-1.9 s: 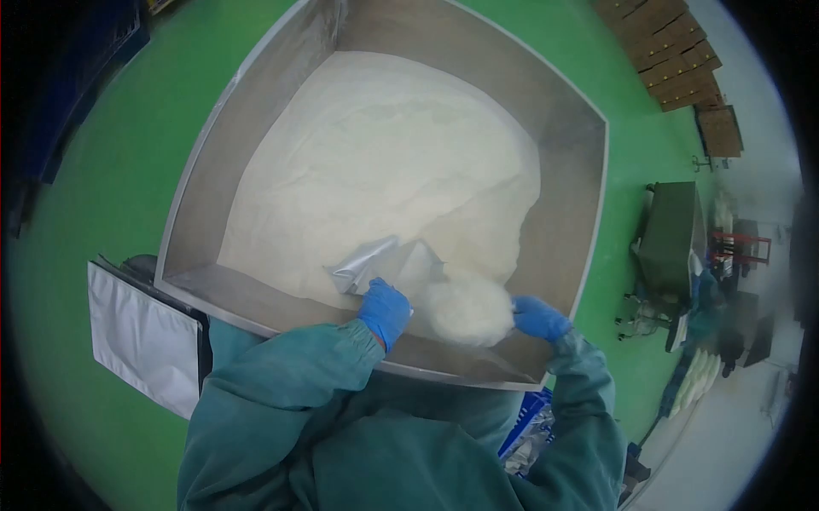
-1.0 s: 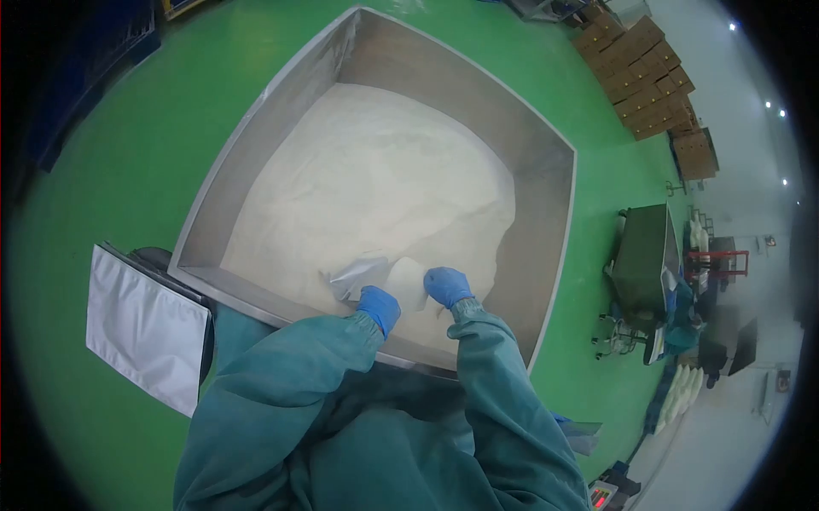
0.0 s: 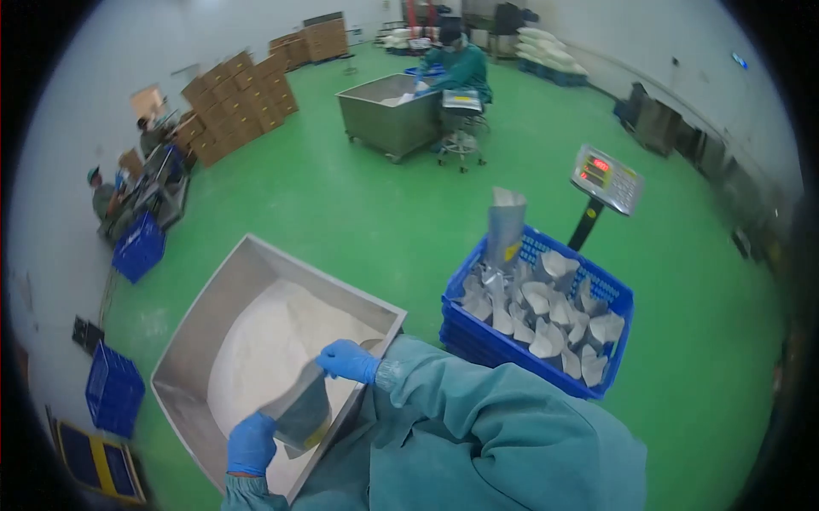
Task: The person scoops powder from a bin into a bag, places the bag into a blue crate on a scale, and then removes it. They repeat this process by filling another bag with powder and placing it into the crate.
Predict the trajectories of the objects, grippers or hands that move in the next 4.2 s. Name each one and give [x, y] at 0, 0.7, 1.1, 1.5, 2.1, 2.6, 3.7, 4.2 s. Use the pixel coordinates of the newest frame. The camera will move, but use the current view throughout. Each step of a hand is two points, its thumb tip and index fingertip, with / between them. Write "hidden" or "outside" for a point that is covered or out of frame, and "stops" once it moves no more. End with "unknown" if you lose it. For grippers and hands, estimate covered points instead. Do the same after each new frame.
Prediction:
silver foil bag with yellow label: [302, 411] [483, 207] [528, 215] [528, 241] stops
left hand: [268, 431]/[274, 428] [468, 202]/[457, 200] [525, 214]/[525, 213] [466, 271]/[466, 260] [300, 440]/[304, 450] [297, 455]/[301, 465] [294, 454]/[295, 462] [295, 460]/[300, 468]
right hand: [320, 363]/[325, 368] [437, 313]/[483, 264] [512, 260]/[545, 246] [509, 274]/[540, 262] [347, 369]/[349, 361] [342, 395]/[345, 392] [286, 345]/[288, 353] [502, 195]/[505, 206]

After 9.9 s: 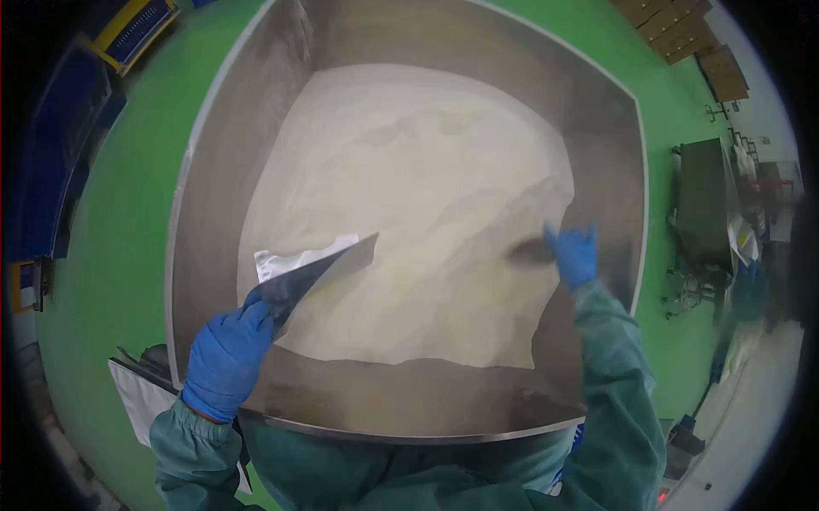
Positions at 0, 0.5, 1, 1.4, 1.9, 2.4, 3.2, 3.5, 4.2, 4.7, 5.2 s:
metal scoop: [532, 252] [425, 297] [479, 324] [482, 234] [457, 327] [457, 267] [426, 328] [463, 322] [533, 243] [494, 260] [494, 260]
silver foil bag with yellow label: [311, 270] [364, 269] [344, 303] [365, 308] [368, 296] [345, 310] [425, 282] [402, 286] [390, 309] [481, 383] outside
left hand: [252, 340]/[262, 320] [324, 337]/[328, 320] [393, 334]/[387, 327] [385, 322]/[388, 315] [379, 317]/[377, 313] [394, 325]/[391, 324] [395, 291]/[388, 287] [388, 301]/[384, 290] [404, 313]/[401, 312] [393, 309]/[392, 295] [426, 469]/[421, 459]
right hand: [560, 246]/[550, 231] [444, 308]/[436, 297] [505, 359]/[495, 347] [537, 261]/[507, 225] [460, 317]/[457, 316] [499, 307]/[504, 310] [434, 318]/[432, 314] [486, 332]/[482, 329] [529, 285]/[564, 285] [550, 259]/[550, 268] [530, 447]/[527, 439]

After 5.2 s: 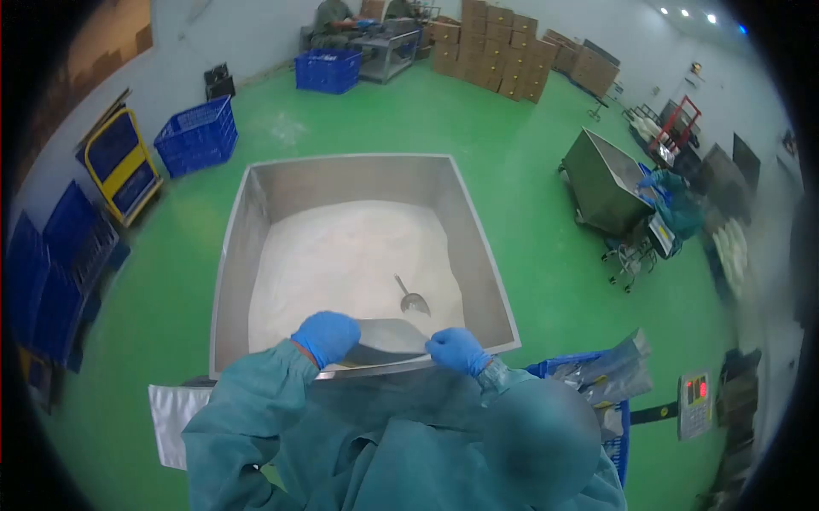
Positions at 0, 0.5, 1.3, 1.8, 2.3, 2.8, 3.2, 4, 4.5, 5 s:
silver foil bag with yellow label: [384, 341] [581, 340] [640, 404] [631, 404] stops
left hand: [347, 342]/[345, 340] [576, 338]/[584, 333] [632, 409]/[642, 400] [495, 366]/[503, 346] [333, 366]/[327, 354] [336, 369]/[330, 371] [333, 368]/[330, 368] [339, 366]/[333, 373] stops
right hand: [428, 344]/[435, 351] [488, 382]/[544, 346] [605, 406]/[620, 422] [604, 409]/[616, 424] [553, 366]/[555, 362] [411, 364]/[415, 360] [626, 363]/[625, 364] [631, 397]/[631, 397] [652, 382]/[651, 380] [527, 307]/[528, 301]

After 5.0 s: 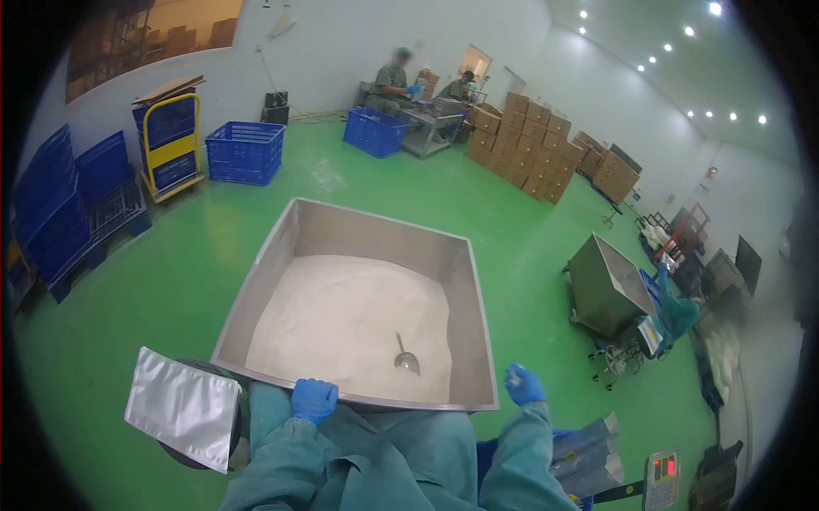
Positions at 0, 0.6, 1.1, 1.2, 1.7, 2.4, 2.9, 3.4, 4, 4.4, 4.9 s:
silver foil bag with yellow label: [183, 408] [180, 404] [180, 403] [181, 405] [178, 406] [315, 343] [411, 384] [321, 348] [314, 347] stops
left hand: [334, 389]/[328, 395] [233, 436]/[219, 428] [220, 428]/[217, 432] [217, 428]/[214, 431] [202, 419]/[198, 430] [342, 395]/[341, 376] [392, 424]/[411, 406] [305, 365]/[300, 371] stops
right hand: [510, 376]/[512, 372] [397, 385]/[401, 384] [396, 384]/[398, 385] [397, 384]/[399, 384] [399, 383]/[400, 386] [390, 397]/[406, 370] [421, 378]/[421, 379] [416, 386]/[419, 390] stops

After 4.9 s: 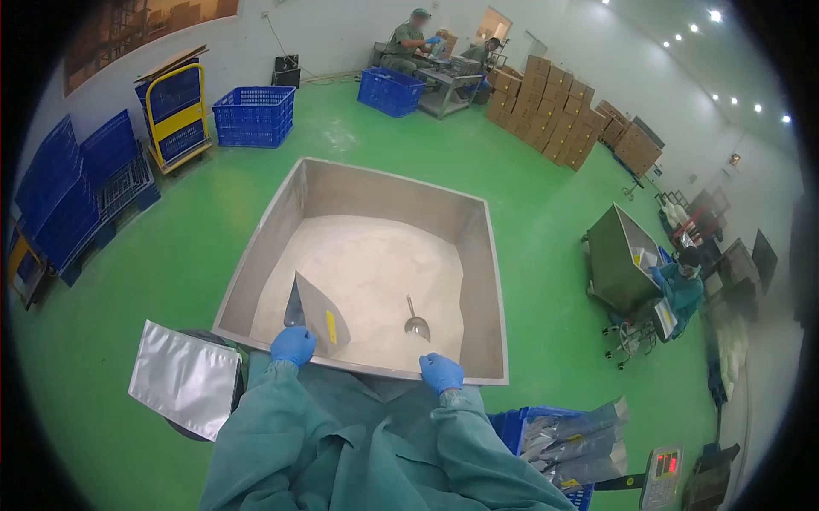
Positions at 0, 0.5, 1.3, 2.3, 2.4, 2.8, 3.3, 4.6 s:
left hand: [309, 334]/[304, 338] [310, 337]/[305, 340] [310, 339]/[304, 342] [311, 338]/[304, 342] [311, 339]/[305, 342] [311, 347]/[306, 350] stops
right hand: [424, 357]/[428, 361] [425, 358]/[429, 361] [425, 357]/[429, 361] [424, 358]/[429, 362] [423, 359]/[428, 365] [424, 367]/[429, 376] stops

